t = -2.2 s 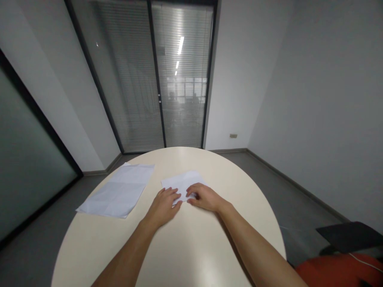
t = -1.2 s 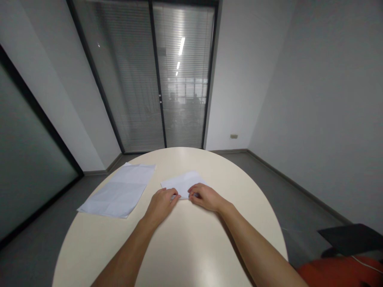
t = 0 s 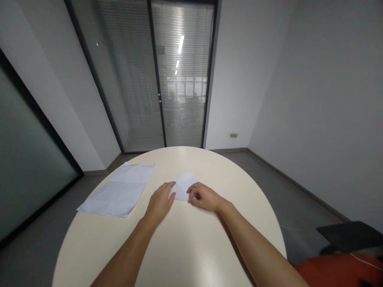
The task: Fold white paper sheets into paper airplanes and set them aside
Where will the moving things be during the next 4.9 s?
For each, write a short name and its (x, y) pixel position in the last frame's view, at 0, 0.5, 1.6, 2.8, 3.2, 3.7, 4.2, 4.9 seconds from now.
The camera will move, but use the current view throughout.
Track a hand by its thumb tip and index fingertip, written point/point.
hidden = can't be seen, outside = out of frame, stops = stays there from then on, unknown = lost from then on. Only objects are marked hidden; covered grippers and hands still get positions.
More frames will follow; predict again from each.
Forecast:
partly folded white paper sheet: (182, 187) (182, 188) (181, 190) (185, 196) (185, 193) stops
left hand: (173, 192)/(176, 184) (174, 195)/(177, 186) (179, 197)/(178, 193) (177, 196)/(179, 191) (178, 198)/(183, 195) (178, 199)/(183, 196) (179, 200)/(184, 194) (178, 200)/(178, 190)
right hand: (190, 201)/(191, 202) (190, 202)/(187, 194) (188, 203)/(185, 199) (186, 207)/(183, 191) (188, 198)/(186, 188) (188, 197)/(185, 186) (187, 199)/(183, 188) (189, 204)/(184, 191)

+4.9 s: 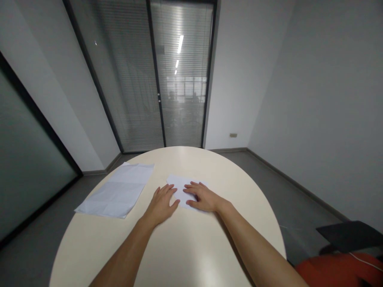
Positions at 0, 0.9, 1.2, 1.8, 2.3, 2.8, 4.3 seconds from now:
left hand: (177, 200)/(177, 190) (169, 194)/(171, 190) (176, 198)/(178, 193) (176, 197)/(179, 192) (174, 196)/(178, 195) (178, 201)/(181, 200) (176, 198)/(182, 189)
right hand: (188, 204)/(183, 191) (188, 210)/(181, 196) (186, 204)/(182, 192) (185, 204)/(182, 192) (185, 209)/(182, 193) (185, 205)/(186, 196) (191, 188)/(186, 178)

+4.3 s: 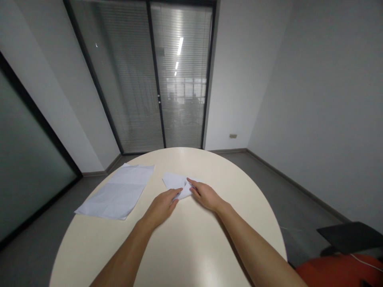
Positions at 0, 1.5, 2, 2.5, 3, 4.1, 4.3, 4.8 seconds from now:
right hand: (191, 190)/(186, 179) (191, 192)/(184, 187) (190, 192)/(183, 188) stops

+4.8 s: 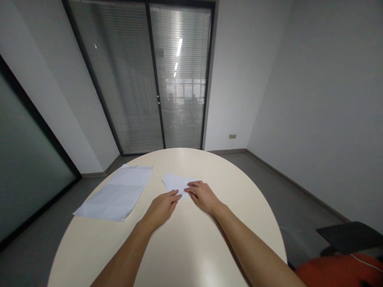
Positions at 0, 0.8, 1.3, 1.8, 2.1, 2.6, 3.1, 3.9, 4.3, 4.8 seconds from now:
partly folded white paper sheet: (181, 187) (180, 188) (181, 190) (186, 206) (185, 205) (183, 201) (184, 200) (189, 207) (186, 201) (183, 196)
left hand: (176, 201)/(182, 196) (176, 201)/(182, 198) (176, 200)/(181, 195) (184, 208)/(185, 200) (184, 205)/(183, 195) (184, 209)/(184, 196) (182, 211)/(186, 198) (182, 217)/(188, 202) (183, 211)/(185, 198) (181, 206)/(181, 194)
right hand: (190, 193)/(184, 191) (191, 194)/(188, 196) (186, 202)/(181, 204) (189, 197)/(183, 191) (190, 194)/(186, 191) (188, 197)/(182, 193) (190, 196)/(183, 192) (191, 194)/(183, 191) (190, 194)/(184, 191) (190, 193)/(186, 192)

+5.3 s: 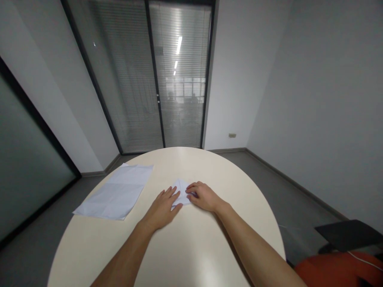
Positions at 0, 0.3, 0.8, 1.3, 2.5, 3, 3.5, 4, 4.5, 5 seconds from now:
left hand: (181, 205)/(181, 193) (181, 205)/(182, 195) (181, 204)/(182, 195) (181, 202)/(181, 196) (172, 198)/(176, 187) (170, 197)/(178, 193) (178, 200)/(182, 195) (184, 204)/(184, 194) stops
right hand: (189, 196)/(185, 194) (188, 198)/(185, 194) (186, 206)/(184, 195) (186, 203)/(185, 195) (194, 188)/(189, 187) (200, 189)/(190, 186) (202, 187)/(194, 186) stops

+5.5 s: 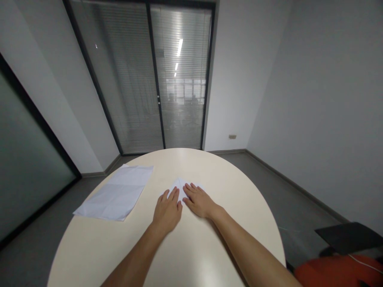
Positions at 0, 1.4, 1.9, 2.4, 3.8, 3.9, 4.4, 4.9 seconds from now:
partly folded white paper sheet: (182, 193) (183, 191) (182, 191) (179, 191) (178, 200) (177, 200) (176, 194) (176, 192)
right hand: (184, 199)/(183, 188) (186, 197)/(185, 185) (191, 193)/(196, 182) (190, 191)/(184, 186) (193, 191)/(185, 187) (192, 192)/(185, 187) (191, 193)/(185, 191) (191, 198)/(183, 191)

